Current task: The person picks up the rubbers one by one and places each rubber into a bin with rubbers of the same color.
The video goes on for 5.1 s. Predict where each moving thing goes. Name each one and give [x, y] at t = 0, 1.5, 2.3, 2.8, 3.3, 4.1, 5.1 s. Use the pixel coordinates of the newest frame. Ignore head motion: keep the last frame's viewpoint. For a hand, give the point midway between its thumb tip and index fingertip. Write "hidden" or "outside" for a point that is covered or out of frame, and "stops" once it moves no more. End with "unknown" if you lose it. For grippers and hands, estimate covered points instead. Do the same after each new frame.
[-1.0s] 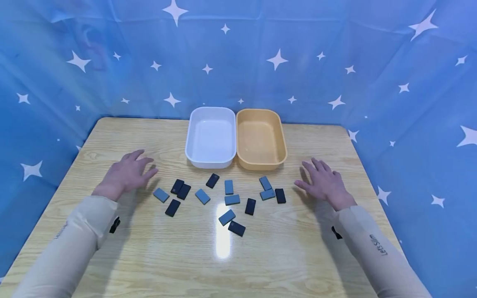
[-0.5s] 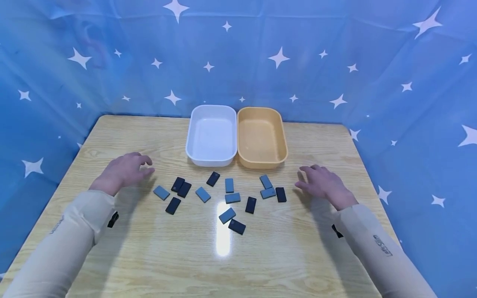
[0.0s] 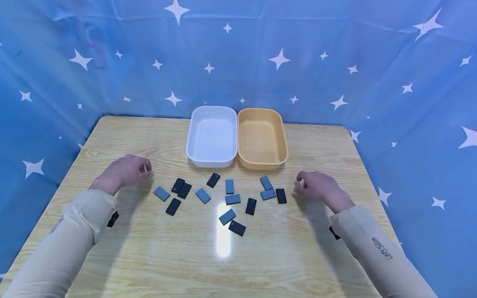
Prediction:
black rubber: [281, 196] [280, 194] [283, 191] [290, 184] [295, 174] [282, 157] [254, 149]
left hand: [156, 173] [162, 177] [163, 175] [166, 173] [168, 172] [172, 173] [172, 175]
right hand: [303, 186] [285, 195] [289, 193] [297, 185] [302, 177] [289, 159] [260, 152]

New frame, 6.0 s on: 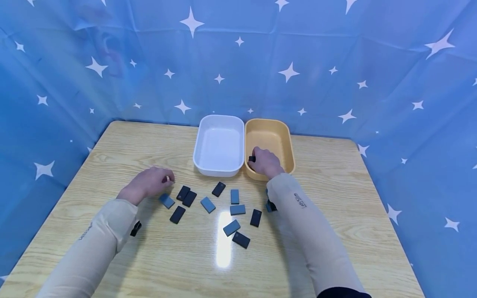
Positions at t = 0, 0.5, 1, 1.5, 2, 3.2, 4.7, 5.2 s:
blue rubber: [167, 201] [167, 201] [167, 201] [167, 201] [167, 201] [170, 203] [169, 185] [171, 178]
left hand: [178, 182] [178, 183] [177, 182] [177, 183] [175, 187] [176, 195] [175, 187] [178, 179]
right hand: [257, 159] [256, 161] [260, 157] [273, 161] [283, 169] [306, 186] [307, 190] [306, 191]

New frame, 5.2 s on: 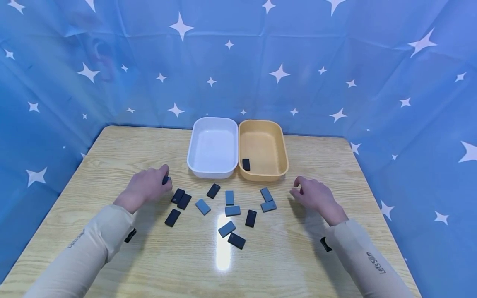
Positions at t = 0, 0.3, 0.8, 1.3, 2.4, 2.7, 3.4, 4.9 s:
blue rubber: [165, 180] [168, 176] [176, 165] [190, 156] [208, 155] hidden hidden [204, 162]
left hand: [172, 182] [175, 177] [183, 167] [198, 157] [212, 157] [213, 160] [211, 158] [203, 151]

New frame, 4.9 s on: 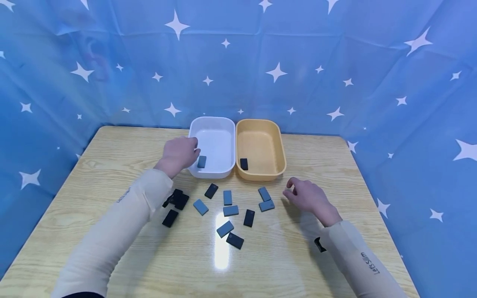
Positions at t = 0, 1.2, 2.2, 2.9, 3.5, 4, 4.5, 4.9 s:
black rubber: [249, 218] [249, 218] [249, 218] [247, 216] [247, 215] [249, 212] [252, 203] [257, 193]
left hand: [201, 151] [174, 167] [173, 178] stops
right hand: [293, 192] [287, 192] [260, 206] [250, 215] [249, 215] [252, 214] [256, 205] [260, 194]

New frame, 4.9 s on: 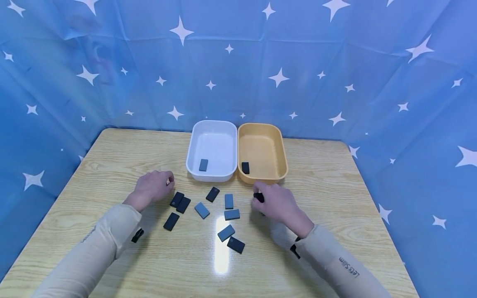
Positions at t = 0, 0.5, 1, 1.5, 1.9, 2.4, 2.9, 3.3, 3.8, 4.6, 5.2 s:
black rubber: [259, 197] [266, 183] [266, 171] [262, 160] [257, 162] [256, 164] [255, 165] [256, 165] stops
left hand: [178, 183] [177, 183] [178, 184] [179, 185] [179, 185] [179, 185] [179, 186] [178, 183] [179, 181] [200, 201] [207, 213]
right hand: [262, 198] [270, 184] [270, 172] [266, 162] [262, 163] [260, 165] [260, 166] [259, 164] [269, 163] [272, 176] [268, 194]

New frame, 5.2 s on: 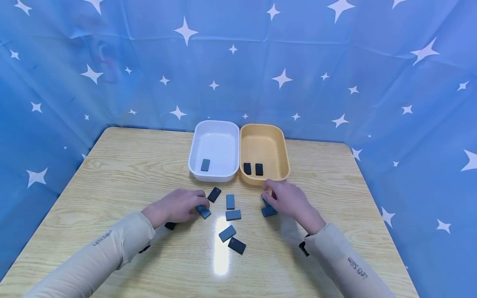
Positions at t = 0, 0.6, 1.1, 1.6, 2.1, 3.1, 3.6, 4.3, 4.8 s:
blue rubber: [203, 211] [204, 212] [204, 211] [204, 212] [205, 211] [206, 206] [209, 202] [212, 178] [213, 165]
left hand: [208, 213] [211, 214] [212, 213] [212, 214] [214, 213] [214, 209] [217, 206] [221, 180] [220, 166]

